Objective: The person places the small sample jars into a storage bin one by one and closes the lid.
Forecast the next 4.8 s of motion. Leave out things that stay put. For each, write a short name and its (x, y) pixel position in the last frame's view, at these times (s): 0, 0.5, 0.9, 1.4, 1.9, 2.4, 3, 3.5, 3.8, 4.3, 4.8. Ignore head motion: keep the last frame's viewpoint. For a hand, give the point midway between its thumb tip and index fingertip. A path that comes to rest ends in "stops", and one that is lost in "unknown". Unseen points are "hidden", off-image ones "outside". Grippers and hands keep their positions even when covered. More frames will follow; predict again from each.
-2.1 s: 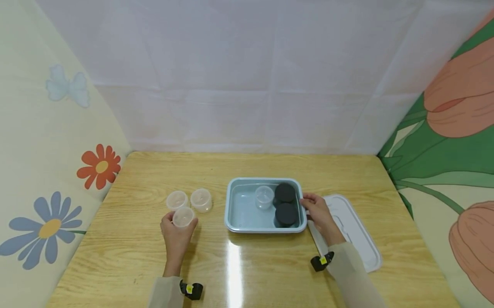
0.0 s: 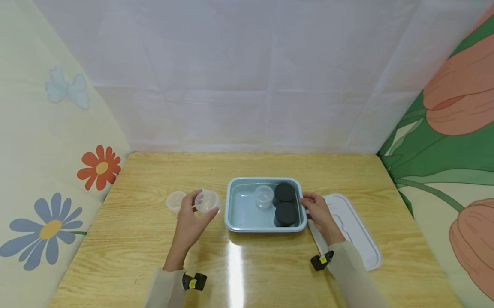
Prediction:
small clear plastic jar: (206, 203) (222, 194) (240, 196) (255, 204) (263, 211) (266, 213) stops
left hand: (201, 200) (217, 193) (235, 195) (248, 205) (255, 213) (258, 214) (259, 214) (258, 211) (253, 207) (233, 194) (212, 190)

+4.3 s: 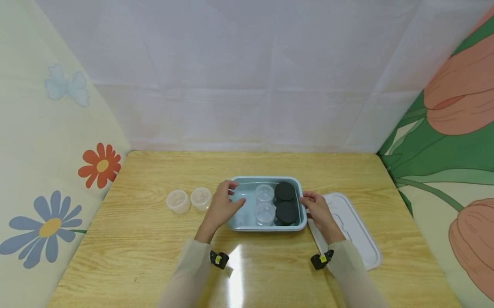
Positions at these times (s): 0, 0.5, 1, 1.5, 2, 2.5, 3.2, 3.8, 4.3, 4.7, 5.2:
small clear plastic jar: (201, 199) (201, 199) (201, 199) (201, 196) (202, 196) (204, 195) (204, 192) (207, 186) (214, 181) (216, 179) (227, 178)
left hand: (233, 193) (212, 189) (199, 191) (195, 193) (195, 193) (197, 193) (197, 191) (200, 184) (207, 180) (210, 177) (221, 177)

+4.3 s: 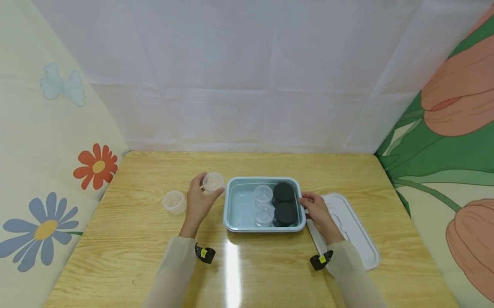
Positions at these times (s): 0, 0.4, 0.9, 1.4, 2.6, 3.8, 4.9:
small clear plastic jar: (213, 183) (215, 180) (226, 180) (238, 183) (244, 190) (242, 197) (243, 198)
left hand: (205, 181) (208, 178) (219, 178) (231, 182) (237, 188) (231, 190) (186, 192)

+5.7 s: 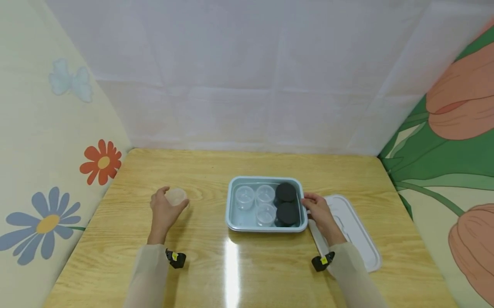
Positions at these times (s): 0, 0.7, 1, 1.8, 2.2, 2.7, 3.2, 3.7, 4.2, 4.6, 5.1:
small clear plastic jar: (176, 198) (177, 198) (184, 191) (216, 183) (233, 188) (245, 202) (246, 208) (248, 210) (247, 212) (245, 213) (243, 215)
left hand: (168, 193) (169, 194) (176, 187) (210, 180) (227, 186) (238, 200) (240, 208) (242, 209) (242, 210) (240, 209) (233, 206)

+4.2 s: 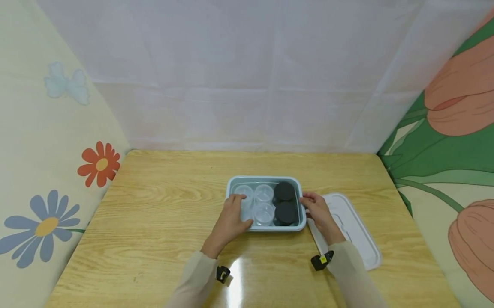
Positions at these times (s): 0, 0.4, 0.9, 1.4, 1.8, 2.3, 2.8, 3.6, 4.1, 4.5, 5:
white plastic bin lid: (347, 231) (347, 231) (347, 231) (347, 231) (347, 231) (347, 231) (347, 231) (347, 231) (347, 231) (340, 236) (338, 241)
left hand: (241, 209) (238, 209) (232, 206) (223, 203) (213, 201) (207, 216) (232, 242) (296, 269) (313, 276) (315, 270) (310, 269)
right hand: (292, 197) (291, 196) (291, 197) (292, 197) (293, 197) (309, 198) (328, 200) (342, 197) (337, 198) (337, 200) (339, 203)

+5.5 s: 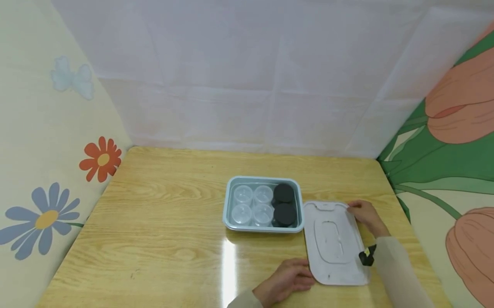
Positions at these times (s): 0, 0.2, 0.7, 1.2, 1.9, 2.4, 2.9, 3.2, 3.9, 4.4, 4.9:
white plastic bin lid: (334, 241) (335, 241) (338, 236) (335, 232) (329, 226) (314, 220) (304, 214) (300, 212) (290, 206) (283, 200) (282, 195)
left hand: (302, 269) (301, 268) (301, 259) (295, 251) (284, 236) (267, 228) (252, 218) (246, 215) (230, 209) (226, 205) (228, 213)
right hand: (341, 208) (343, 209) (355, 207) (357, 207) (355, 202) (342, 197) (335, 194) (332, 192) (330, 186) (326, 181) (322, 174)

